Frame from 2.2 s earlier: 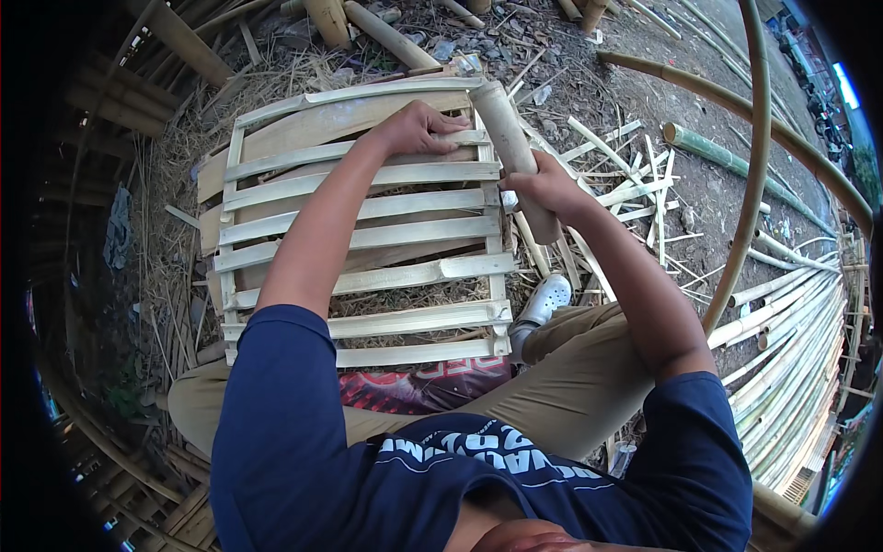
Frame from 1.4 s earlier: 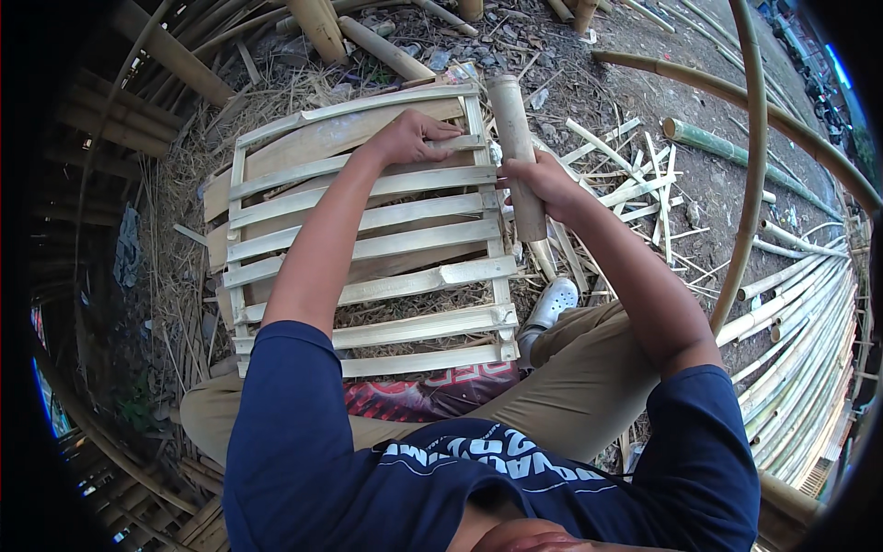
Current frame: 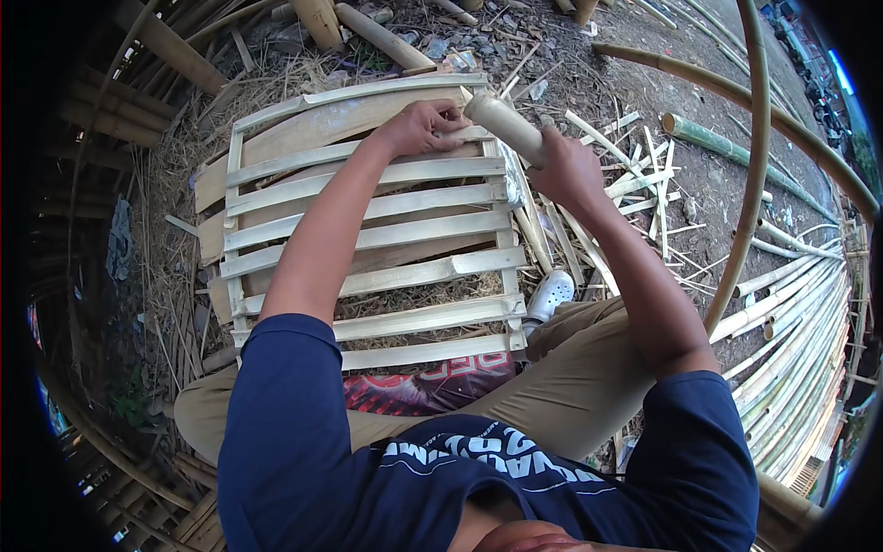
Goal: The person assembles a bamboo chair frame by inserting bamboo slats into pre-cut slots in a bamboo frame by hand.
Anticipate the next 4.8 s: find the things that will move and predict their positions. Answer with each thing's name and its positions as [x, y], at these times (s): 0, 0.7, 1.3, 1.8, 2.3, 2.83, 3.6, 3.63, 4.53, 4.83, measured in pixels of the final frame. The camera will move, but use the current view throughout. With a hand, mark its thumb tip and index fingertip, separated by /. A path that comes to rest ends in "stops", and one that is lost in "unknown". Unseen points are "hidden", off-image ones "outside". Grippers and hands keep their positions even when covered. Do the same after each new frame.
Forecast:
short thick bamboo tube mallet: [513, 132] [519, 126] [522, 137] [522, 130] [522, 121] [555, 99] [526, 108] [524, 101] [528, 122] [523, 112]
left hand: [462, 143]/[469, 131] [459, 138]/[468, 125] [452, 139]/[467, 122] [450, 116]/[427, 128] [444, 111]/[425, 128] stops
right hand: [540, 162]/[545, 143] [546, 160]/[554, 142] [550, 172]/[554, 156] [546, 167]/[553, 151] [541, 156]/[553, 138] [550, 149]/[563, 129] [545, 147]/[556, 126] [545, 144]/[557, 123] [551, 153]/[558, 132] [552, 147]/[561, 124]

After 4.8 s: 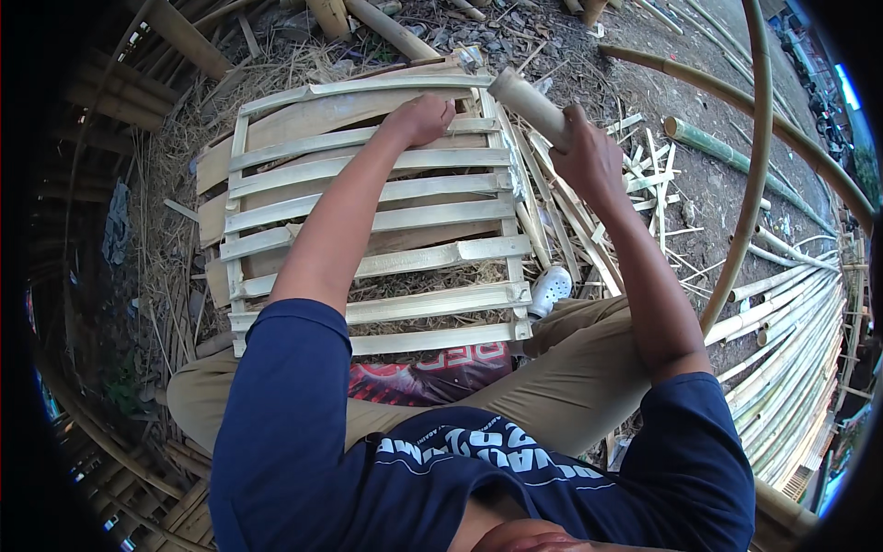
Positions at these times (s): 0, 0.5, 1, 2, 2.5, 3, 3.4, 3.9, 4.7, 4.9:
short thick bamboo tube mallet: [534, 110] [532, 129] [536, 153] [545, 139] [530, 143] [547, 137] [536, 144] [542, 127] [541, 118] [537, 127]
slatted bamboo frame: [375, 219] [377, 216] [377, 219] [382, 201] [382, 207] [392, 196] [394, 193] [385, 197] stops
left hand: [458, 100]/[436, 122] [458, 99]/[436, 121] [455, 99]/[435, 120] [469, 105]/[453, 109] [471, 132]/[464, 115] [483, 123]/[472, 106] [476, 108]/[464, 106] [460, 102]/[443, 115] [467, 109]/[449, 120] [471, 112]/[451, 123]
right hand: [561, 146]/[571, 124] [563, 161]/[564, 142] [566, 176]/[565, 162] [523, 142]/[522, 139] [516, 157]/[515, 147] [525, 146]/[525, 138] [524, 162]/[528, 152] [558, 155]/[570, 135] stops

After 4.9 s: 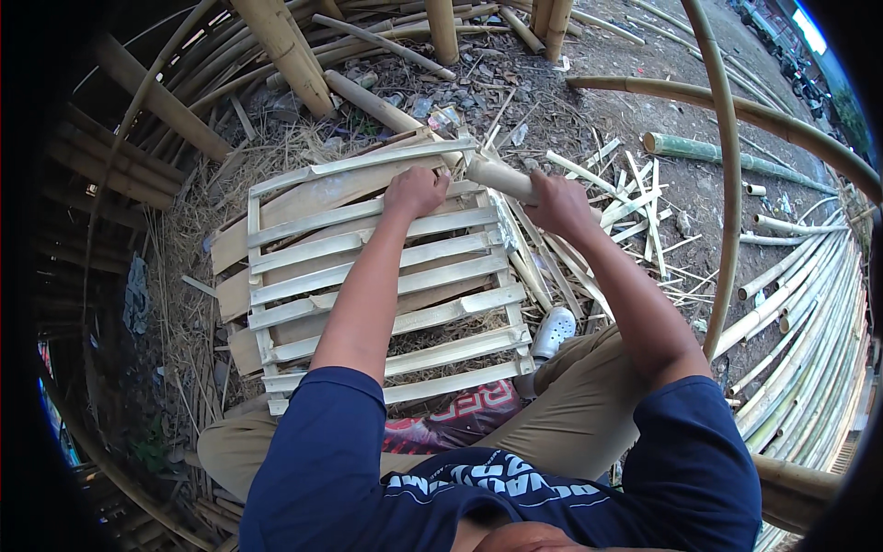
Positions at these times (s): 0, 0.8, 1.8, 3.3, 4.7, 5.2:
short thick bamboo tube mallet: [506, 181] [498, 195] [493, 200] [518, 188] [520, 199] [525, 162]
right hand: [531, 204]/[536, 187] [528, 214]/[535, 198] [526, 222]/[532, 205] [544, 203]/[553, 191] [549, 195]/[552, 185] [549, 198]/[557, 184]

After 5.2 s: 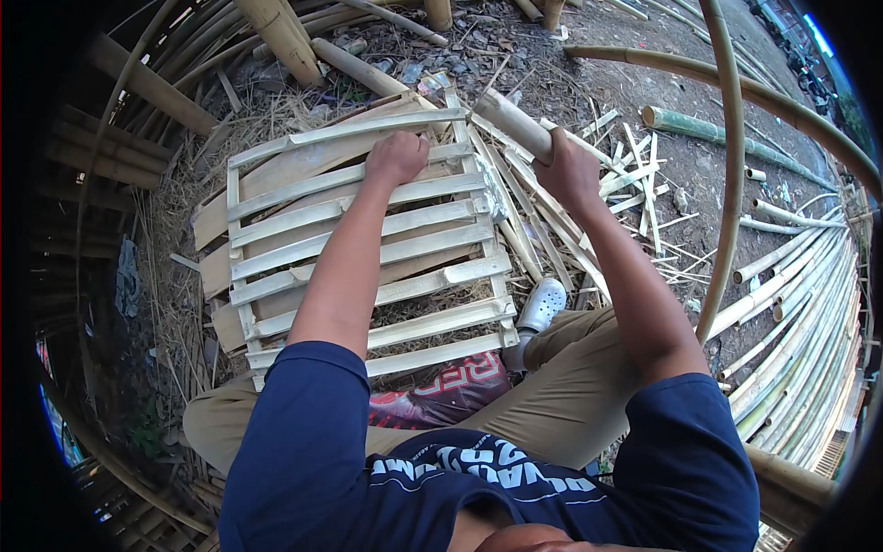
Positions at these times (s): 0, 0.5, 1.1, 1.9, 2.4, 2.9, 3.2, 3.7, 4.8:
short thick bamboo tube mallet: [519, 127] [546, 122] [526, 123] [503, 163] [509, 140] [508, 158] [509, 158] [495, 152] [499, 146]
left hand: [424, 140]/[415, 153] [425, 138]/[414, 154] [425, 140]/[417, 151] [426, 139]/[416, 152] [425, 140]/[415, 153] [426, 140]/[415, 153] [437, 142]/[415, 161] [444, 148]/[416, 150] [436, 138]/[425, 141]
right hand: [543, 166]/[552, 152] [553, 161]/[563, 150] [545, 158]/[555, 149] [539, 170]/[541, 157] [531, 170]/[539, 155] [497, 184]/[493, 175] [498, 185]/[493, 174] [483, 176]/[485, 169] [482, 165]/[481, 163]

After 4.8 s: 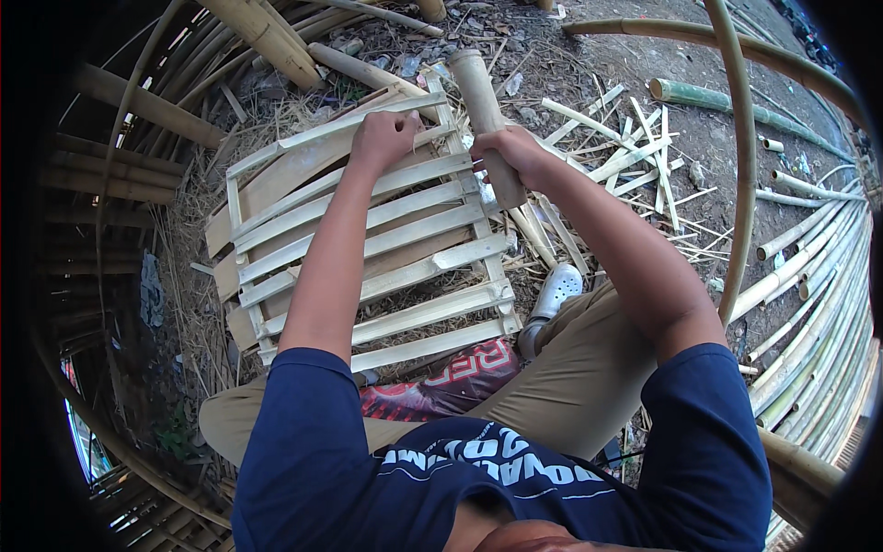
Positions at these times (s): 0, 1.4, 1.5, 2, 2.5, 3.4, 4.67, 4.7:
short thick bamboo tube mallet: [487, 128] [487, 127] [484, 124] [502, 149] [479, 137] [482, 143] [463, 156] [461, 158]
slatted bamboo frame: [370, 240] [367, 237] [368, 237] [371, 239] [365, 240] [362, 247] [345, 253] [343, 255]
left hand: [423, 128]/[414, 132] [448, 142]/[412, 148] [447, 142]/[410, 152] [442, 142]/[412, 156] [435, 151]/[407, 143] [353, 173]/[354, 151] [240, 271]/[249, 282] [239, 273]/[247, 284]
right hand: [470, 149]/[472, 148] [485, 159]/[492, 152] [500, 163]/[508, 150] [498, 174]/[503, 168] [469, 167]/[474, 159] [471, 170]/[478, 158] [463, 187]/[470, 173] [459, 192]/[466, 177]

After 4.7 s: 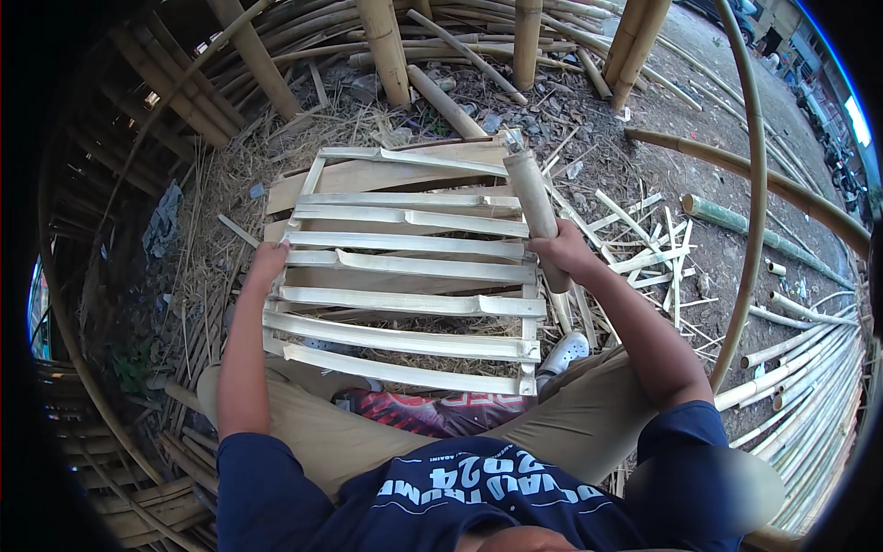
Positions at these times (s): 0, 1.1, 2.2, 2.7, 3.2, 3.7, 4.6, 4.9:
short thick bamboo tube mallet: [537, 218] [538, 212] [561, 221] [553, 230] [561, 204] [543, 220] [544, 230] [587, 183]
left hand: [286, 241]/[288, 255] [369, 231]/[376, 198] [499, 223]/[516, 211] [500, 221]/[500, 207] [501, 224]/[499, 211] [502, 227]/[497, 212] [499, 227]/[491, 210] [492, 221]/[486, 209]
right hand: [529, 245]/[533, 235] [530, 237]/[535, 232] [575, 261]/[584, 250] [569, 267]/[579, 255] [569, 246]/[581, 235] [563, 257]/[574, 246] [566, 267]/[575, 256] [565, 239]/[582, 222]

